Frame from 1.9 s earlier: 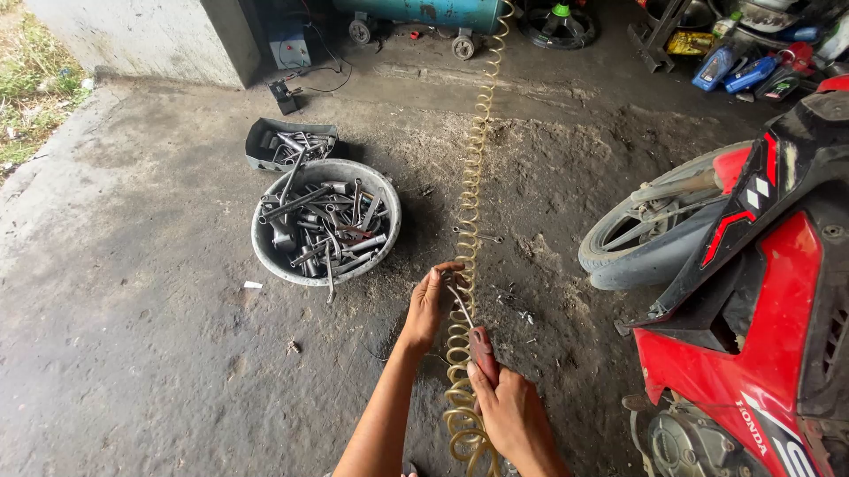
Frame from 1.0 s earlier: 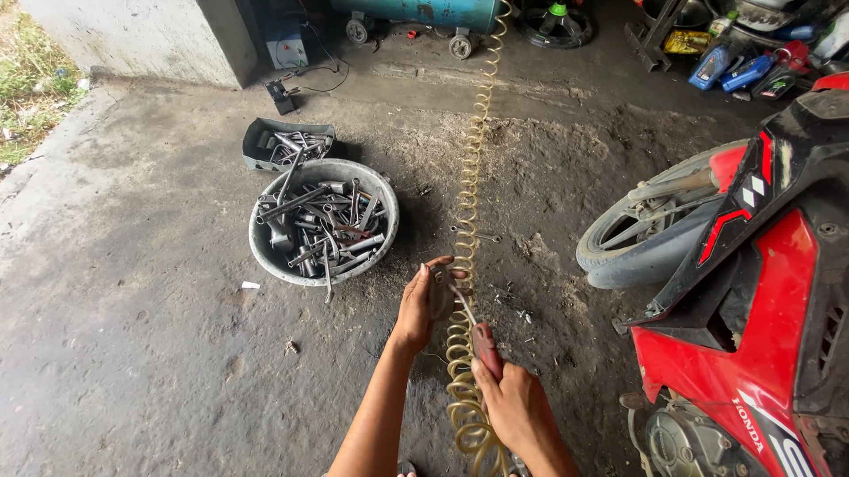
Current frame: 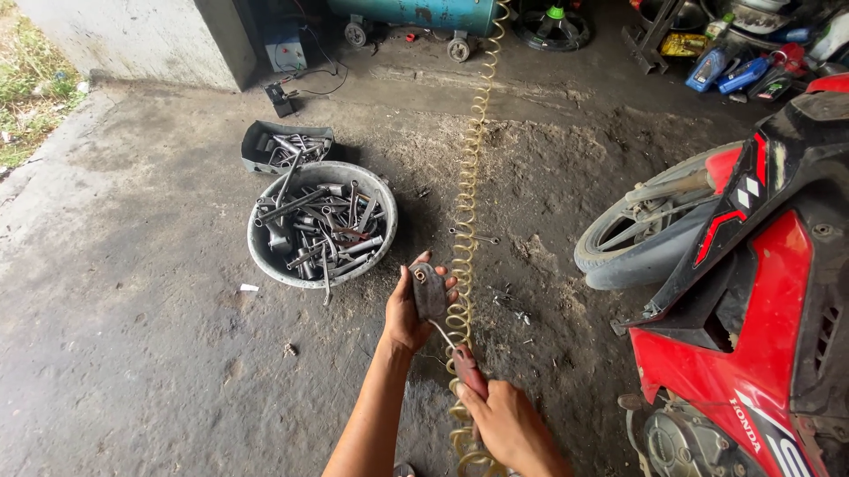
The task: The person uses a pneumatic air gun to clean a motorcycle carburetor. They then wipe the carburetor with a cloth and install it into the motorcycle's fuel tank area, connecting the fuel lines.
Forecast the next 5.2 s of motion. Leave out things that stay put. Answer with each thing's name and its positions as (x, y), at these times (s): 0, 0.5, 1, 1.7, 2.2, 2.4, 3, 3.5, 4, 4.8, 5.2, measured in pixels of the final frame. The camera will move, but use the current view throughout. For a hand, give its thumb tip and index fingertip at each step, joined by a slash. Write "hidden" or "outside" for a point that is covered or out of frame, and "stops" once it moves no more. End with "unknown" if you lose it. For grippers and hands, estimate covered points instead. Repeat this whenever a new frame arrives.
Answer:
red air blow gun: (470, 372) (474, 351) (474, 344) (480, 358) (480, 357) (484, 353) (478, 349) (471, 367) (481, 344) (494, 348) (474, 371)
grey fuel strainer pad: (428, 293) (438, 297) (448, 303) (427, 291) (431, 295) (437, 293) (442, 299) (424, 287) (440, 300) (442, 298) (428, 292)
left hand: (402, 267)/(426, 255) (414, 267)/(442, 260) (429, 269)/(463, 269) (406, 268)/(437, 259) (433, 279)/(433, 272) (435, 287)/(440, 267) (394, 267)/(453, 263) (377, 268)/(421, 249) (423, 268)/(451, 269) (428, 270)/(459, 266) (408, 268)/(432, 255)
right hand: (461, 388)/(476, 421) (464, 364)/(478, 397) (466, 359)/(475, 390) (471, 375)/(479, 405) (472, 374)/(482, 407) (474, 367)/(484, 403) (472, 366)/(480, 395) (465, 387)/(476, 406) (473, 360)/(481, 389) (485, 365)/(496, 394) (470, 392)/(481, 411)

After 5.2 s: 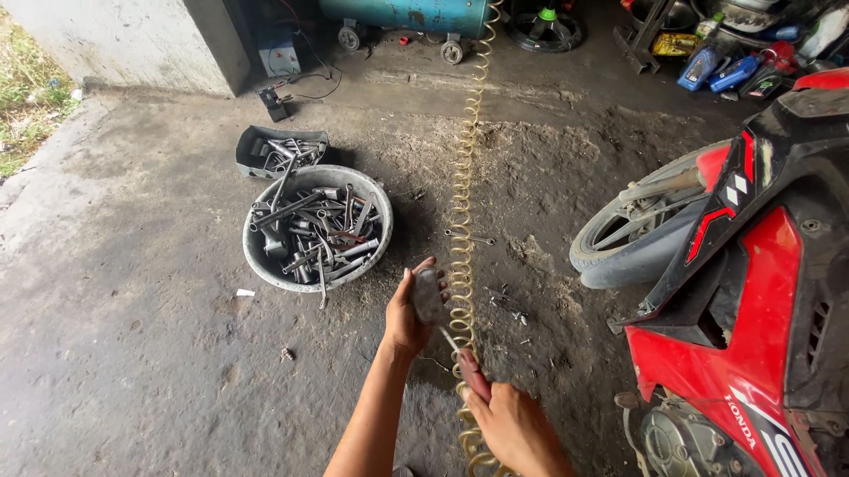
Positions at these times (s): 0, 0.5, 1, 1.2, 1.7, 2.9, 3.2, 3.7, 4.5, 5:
red air blow gun: (474, 375) (479, 365) (474, 363) (481, 361) (478, 355) (473, 362) (471, 368) (476, 374) (463, 380) (481, 355)
grey fuel strainer pad: (427, 295) (431, 300) (433, 307) (435, 306) (437, 307) (438, 306) (437, 305) (427, 299) (425, 299) (440, 309)
left hand: (407, 271)/(432, 258) (424, 275)/(434, 280) (427, 284)/(455, 285) (419, 271)/(459, 283) (420, 273)/(449, 277) (422, 272)/(455, 276) (419, 270)/(455, 274) (400, 269)/(431, 260) (396, 268)/(425, 258) (423, 272)/(457, 275)
right hand: (470, 396)/(481, 415) (471, 382)/(480, 406) (466, 381)/(481, 413) (473, 376)/(484, 404) (470, 372)/(485, 397) (467, 380)/(478, 407) (465, 387)/(472, 411) (470, 393)/(482, 421) (458, 400)/(477, 432) (473, 372)/(484, 405)

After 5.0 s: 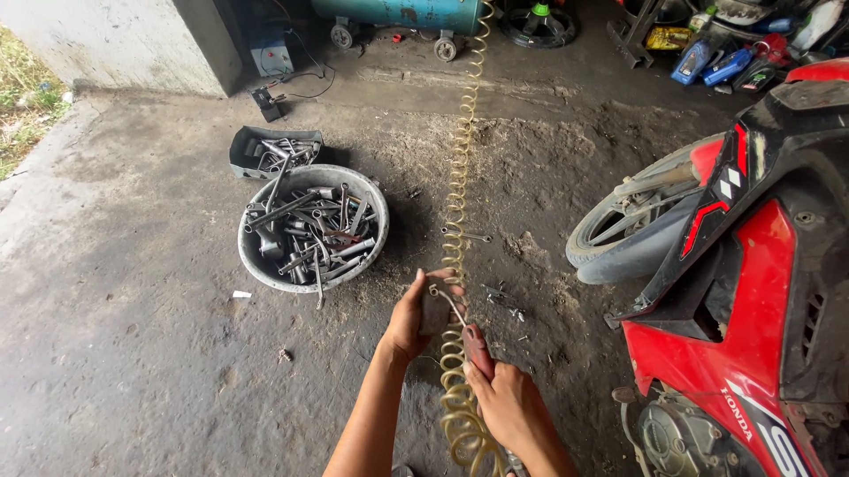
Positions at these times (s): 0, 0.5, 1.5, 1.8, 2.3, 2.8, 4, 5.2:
red air blow gun: (478, 351) (471, 362) (472, 353) (476, 350) (470, 365) (474, 354) (455, 313) (275, 353)
grey fuel strainer pad: (435, 306) (417, 298) (443, 307) (443, 307) (421, 290) (434, 299) (412, 277) (397, 264)
yellow coiled air hose: (454, 238) (458, 243) (456, 239) (455, 238) (457, 243) (456, 239) (447, 229) (464, 211)
left hand: (418, 270)/(452, 272) (391, 268)/(418, 259) (428, 277)/(456, 285) (427, 277)/(456, 273) (387, 271)/(409, 251) (417, 270)/(446, 269) (439, 287)/(435, 270) (424, 264)/(413, 244)
right hand: (469, 369)/(481, 402) (461, 378)/(469, 394) (465, 367)/(476, 398) (469, 366)/(481, 396) (465, 384)/(478, 406) (465, 366)/(476, 399) (501, 344)/(489, 354) (400, 442)/(414, 392)

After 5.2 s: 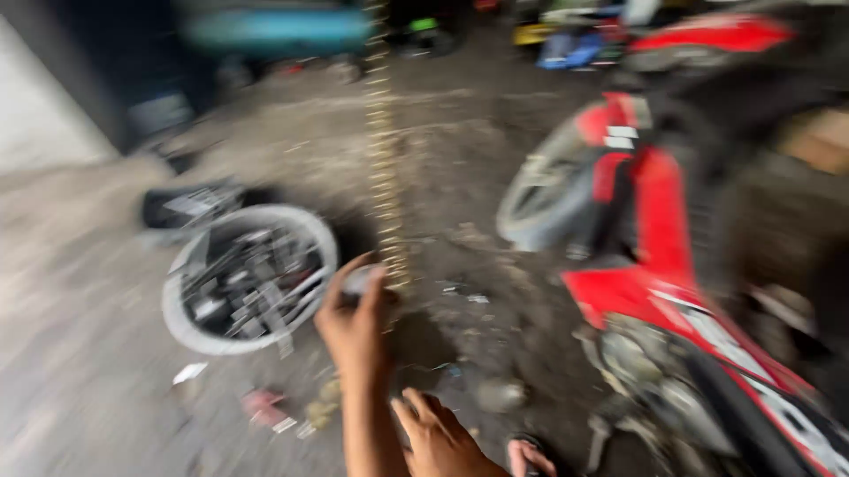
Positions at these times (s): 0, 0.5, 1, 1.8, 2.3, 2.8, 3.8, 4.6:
grey fuel strainer pad: (361, 282) (518, 285) (710, 471) outside hidden hidden outside outside
left hand: (386, 274)/(371, 259) (540, 287)/(534, 270) (725, 460)/(730, 439) outside unknown

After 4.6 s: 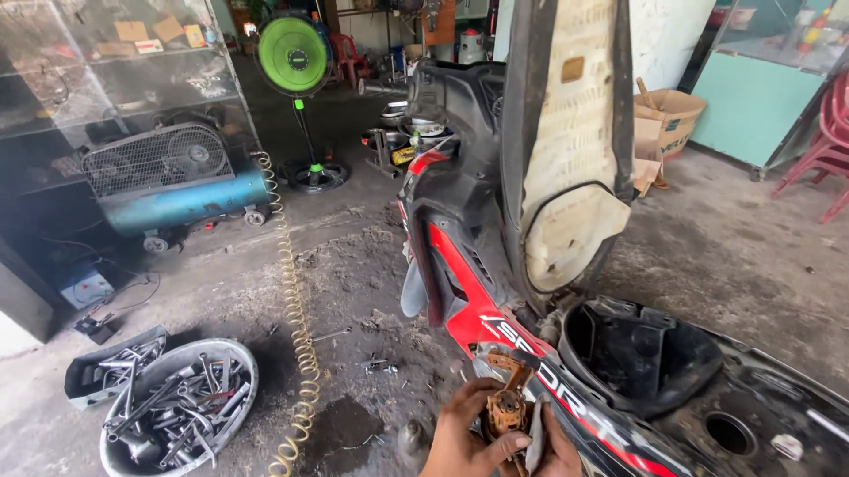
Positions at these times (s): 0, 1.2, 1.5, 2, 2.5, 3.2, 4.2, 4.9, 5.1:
grey fuel strainer pad: (536, 435) (480, 342) (479, 344) (479, 344) (478, 342) (478, 347) (478, 352) (472, 349) (473, 347)
brown fuel pump assembly with white cap: (505, 408) (443, 337) (447, 339) (447, 340) (446, 340) (451, 350) stops
left hand: (523, 441)/(505, 397) (454, 362)/(450, 342) (459, 363)/(454, 342) (458, 361)/(454, 339) (459, 360)/(453, 343) (463, 373)/(459, 356) (460, 372)/(448, 361) (461, 372)/(456, 367) (463, 371)/(457, 369)
right hand: (552, 410)/(523, 395) (486, 343)/(466, 328) (483, 348)/(464, 330) (482, 351)/(466, 332) (480, 353)/(469, 327) (485, 355)/(460, 332) (481, 353)/(465, 337) (475, 349)/(461, 334) (478, 341)/(462, 333)

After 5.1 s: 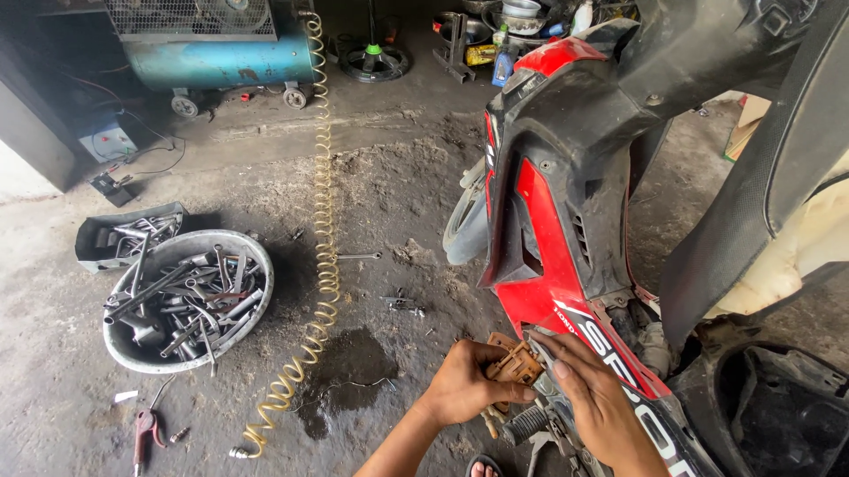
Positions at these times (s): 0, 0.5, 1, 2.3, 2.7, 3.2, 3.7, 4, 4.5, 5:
grey fuel strainer pad: (547, 367) (545, 369) (543, 371) (545, 363) (553, 351) (556, 362) (530, 349) (525, 327) (516, 321) (523, 321)
brown fuel pump assembly with white cap: (512, 371) (513, 380) (512, 393) (509, 356) (518, 357) (517, 343) (504, 336) (502, 336) (513, 355) (489, 338)
left hand: (525, 397)/(515, 386) (521, 401)/(523, 391) (512, 404)/(523, 401) (504, 379)/(521, 350) (507, 366)/(527, 339) (518, 371)/(517, 329) (502, 361)/(498, 322) (503, 369)/(496, 326) (517, 383)/(511, 343) (501, 375)/(495, 329)
right hand: (560, 364)/(533, 339) (557, 368)/(528, 345) (558, 380)/(529, 354) (553, 382)/(554, 336) (529, 372)/(541, 329) (536, 368)/(544, 322) (530, 378)/(544, 330) (566, 391)/(566, 370) (539, 381)/(559, 342) (530, 409)/(553, 345)

